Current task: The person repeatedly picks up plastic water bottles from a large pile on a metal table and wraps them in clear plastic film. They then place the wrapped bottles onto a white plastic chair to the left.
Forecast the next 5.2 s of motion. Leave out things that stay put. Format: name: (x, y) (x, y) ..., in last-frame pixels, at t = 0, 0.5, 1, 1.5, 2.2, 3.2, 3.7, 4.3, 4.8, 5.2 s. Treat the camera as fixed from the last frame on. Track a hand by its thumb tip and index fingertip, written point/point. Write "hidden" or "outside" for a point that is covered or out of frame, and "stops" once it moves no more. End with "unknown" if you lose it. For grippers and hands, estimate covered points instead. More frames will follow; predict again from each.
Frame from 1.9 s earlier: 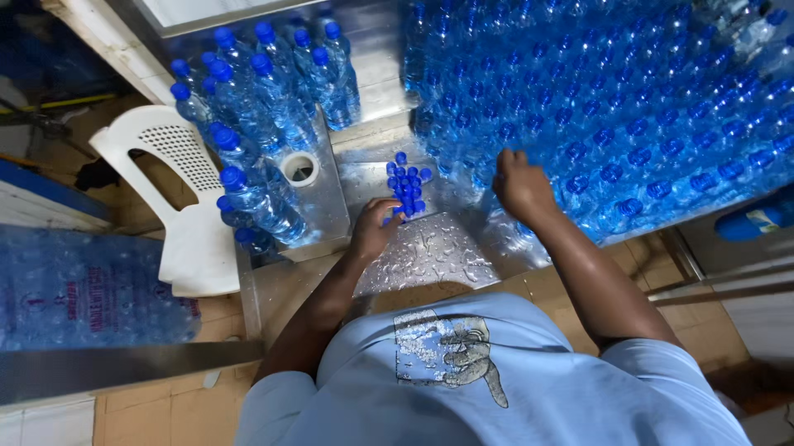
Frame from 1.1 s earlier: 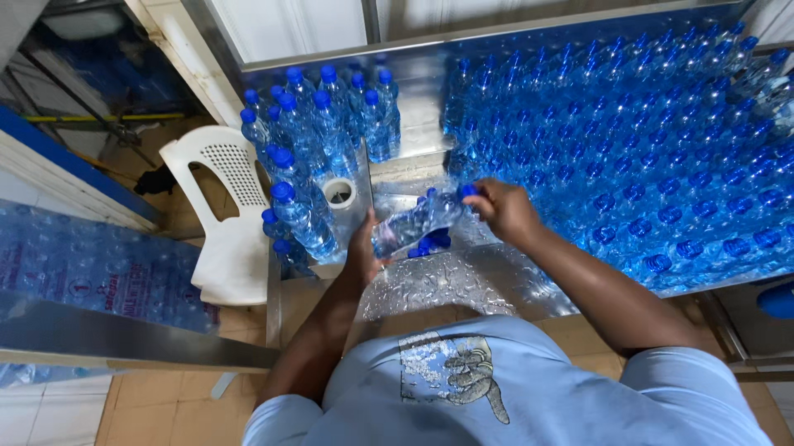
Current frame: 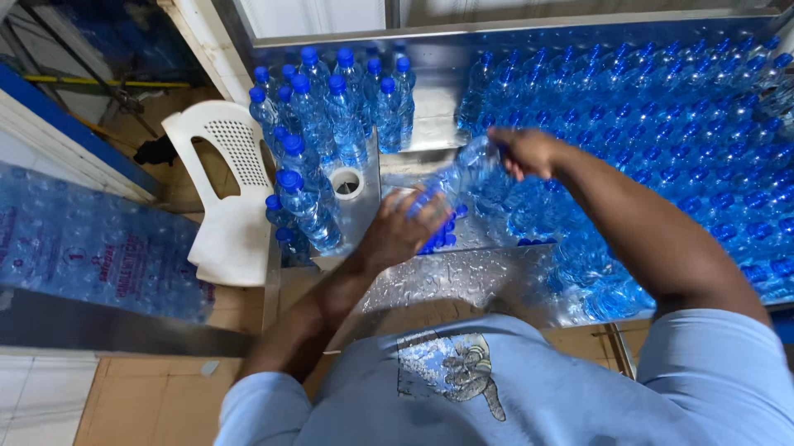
blue-capped water bottle: (457, 177) (429, 103) (431, 95) stops
blue-capped water bottle: hidden hidden hidden (500, 221) (548, 268) (452, 224) (446, 194) (456, 117) (456, 93) (460, 92)
left hand: (437, 227)/(459, 209) (428, 229)/(413, 189) (423, 232)/(413, 188) (418, 235)/(415, 198) (466, 240)/(461, 238) (403, 203)/(406, 213) (397, 184)/(393, 190) (423, 238)/(411, 190) (415, 228)/(408, 202) (421, 221)/(418, 195)
right hand: (491, 133)/(494, 160) (423, 72)/(426, 59) (421, 191)/(430, 174) (492, 221)/(502, 198) (547, 261)/(558, 262) (496, 212)/(498, 203) (513, 159)/(508, 193) (462, 88)/(468, 86) (451, 70)/(472, 44) (454, 197)/(456, 204)

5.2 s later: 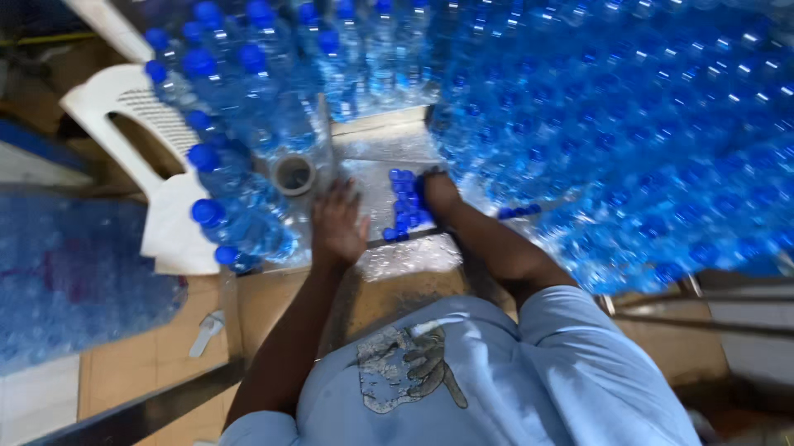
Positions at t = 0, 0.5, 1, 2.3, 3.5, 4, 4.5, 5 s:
blue-capped water bottle: hidden (615, 257) (530, 258) (396, 227) (355, 78) stops
blue-capped water bottle: hidden hidden hidden hidden hidden hidden (466, 158) (425, 198)
left hand: (377, 212)/(368, 185) (369, 219)/(363, 198) (420, 228)/(414, 209) (352, 209)/(359, 226) (387, 216)/(348, 182) (384, 214)/(351, 183) (381, 217)/(356, 188) (374, 196)/(368, 188)
right hand: (414, 171)/(416, 177) (638, 230)/(661, 227) (550, 256)/(560, 258) (453, 241)/(457, 218) (345, 78)/(355, 76) (372, 189)/(368, 170) (452, 129)/(476, 108) (452, 183)/(460, 177)

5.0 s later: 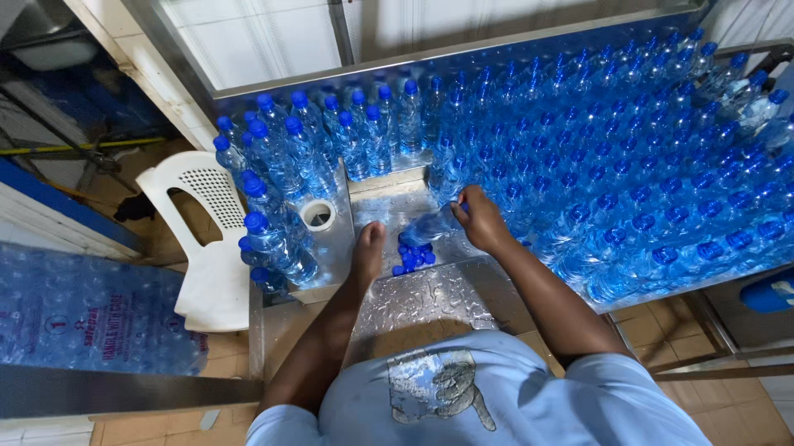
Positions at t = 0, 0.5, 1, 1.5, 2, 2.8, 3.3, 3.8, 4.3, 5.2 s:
blue-capped water bottle: (431, 227) (414, 210) (412, 222) (420, 226) (409, 148) (401, 134) stops
blue-capped water bottle: hidden hidden hidden hidden hidden hidden (442, 181) (443, 193) (422, 242) (408, 235)
left hand: (387, 222)/(383, 220) (353, 197)/(378, 203) (368, 209)/(374, 213) (392, 233)/(392, 228) (402, 256)/(387, 217) (396, 255)/(384, 229) (395, 256)/(382, 234) (396, 247)/(391, 226) (401, 241)/(395, 223) (361, 234)/(369, 241)
right hand: (451, 211)/(458, 208) (474, 198)/(469, 172) (459, 186)/(450, 200) (456, 208)/(460, 226) (392, 137)/(406, 119) (398, 214)/(401, 197) (438, 164)/(455, 146) (441, 179)/(448, 172) (469, 214)/(452, 229) (463, 200)/(464, 231)

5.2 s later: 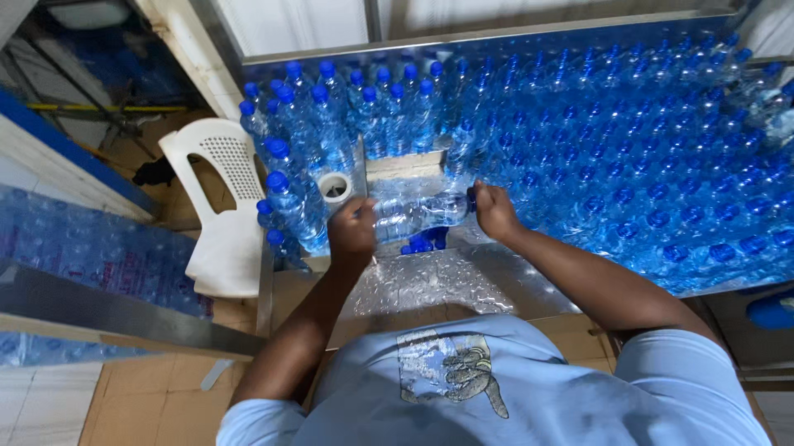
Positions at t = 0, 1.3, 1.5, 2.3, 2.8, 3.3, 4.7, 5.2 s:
blue-capped water bottle: (419, 213) (329, 178) stops
blue-capped water bottle: hidden (448, 146) (448, 146) (449, 154) (450, 164) (432, 222) (393, 248) (327, 217)
left hand: (374, 207)/(381, 215) (383, 245)/(388, 216) (403, 235)/(410, 217) (413, 242)/(418, 235) (427, 242)/(436, 232) (370, 207)/(398, 224) (377, 292)/(390, 293) (345, 264)/(360, 249)
right hand: (477, 182)/(475, 213) (389, 205)/(401, 199) (390, 226)/(394, 222) (448, 122)/(457, 111) (447, 140)/(452, 127) (478, 192)/(464, 193) (423, 197)/(438, 228) (304, 206)/(318, 174)

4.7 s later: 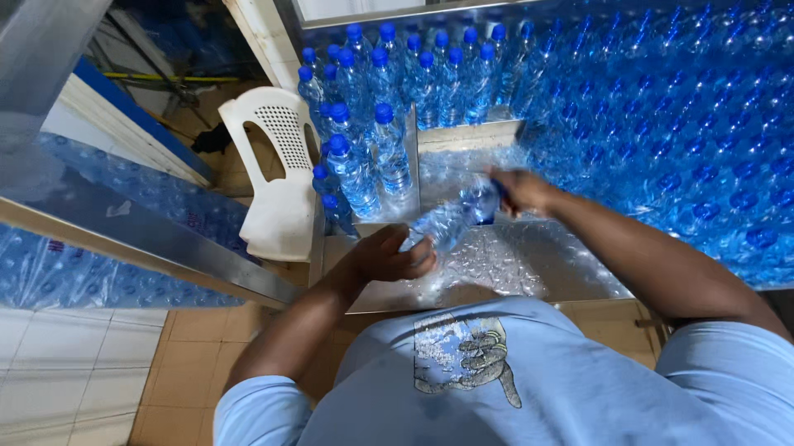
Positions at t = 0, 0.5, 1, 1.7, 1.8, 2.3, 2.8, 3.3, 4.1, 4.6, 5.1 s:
blue-capped water bottle: (449, 219) (385, 184) stops
blue-capped water bottle: hidden hidden hidden hidden hidden (652, 240) (502, 247) (440, 236) (415, 245) (437, 244) (362, 264)
left hand: (430, 261)/(443, 263) (398, 233)/(413, 218) (407, 265)/(421, 253) (452, 254)/(462, 239) (456, 243)/(463, 230) (486, 229)/(499, 220) (461, 230)/(466, 243) (416, 232)/(402, 228) (371, 240)/(379, 251) (433, 256)/(412, 237) (380, 259)/(345, 248)
right hand: (483, 170)/(495, 203) (365, 171)/(381, 140) (470, 258)/(471, 243) (489, 195)/(489, 185) (564, 197)/(570, 181) (664, 225)/(679, 214) (540, 214)/(529, 211) (485, 204)/(471, 217) (451, 206)/(465, 232) (470, 227)/(471, 242) (398, 248)/(417, 246)

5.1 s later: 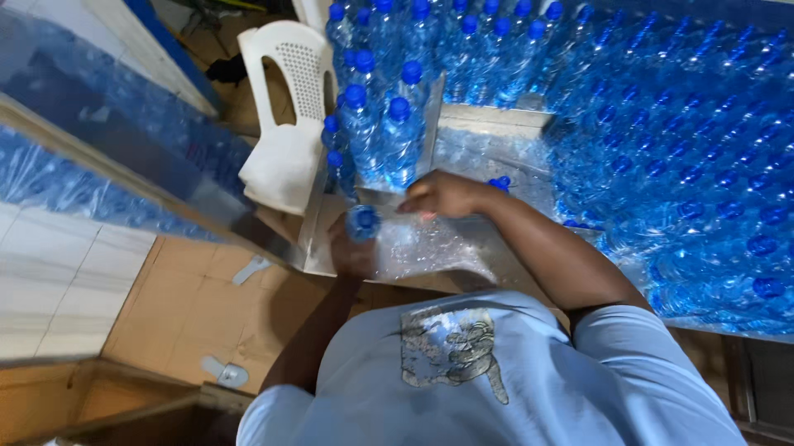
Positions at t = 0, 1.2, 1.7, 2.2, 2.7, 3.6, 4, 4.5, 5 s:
blue-capped water bottle: (361, 225) (311, 185) stops
blue-capped water bottle: hidden (592, 187) (512, 210) (460, 222) (442, 228) (380, 220) (340, 205) (341, 198) (343, 197)
left hand: (381, 225)/(348, 206) (417, 203)/(402, 192) (440, 183)/(473, 204) (401, 199)/(418, 213) (405, 217)/(406, 214) (363, 254)/(354, 224) (366, 227)/(337, 212) (363, 215)/(326, 214) (426, 223)/(414, 219)
right hand: (402, 218)/(422, 220) (608, 166)/(612, 154) (563, 198)/(567, 192) (517, 222)/(509, 182) (475, 190)/(473, 208) (401, 203)/(411, 202) (440, 215)/(441, 209) (558, 220)/(567, 218) (637, 194)/(648, 180)

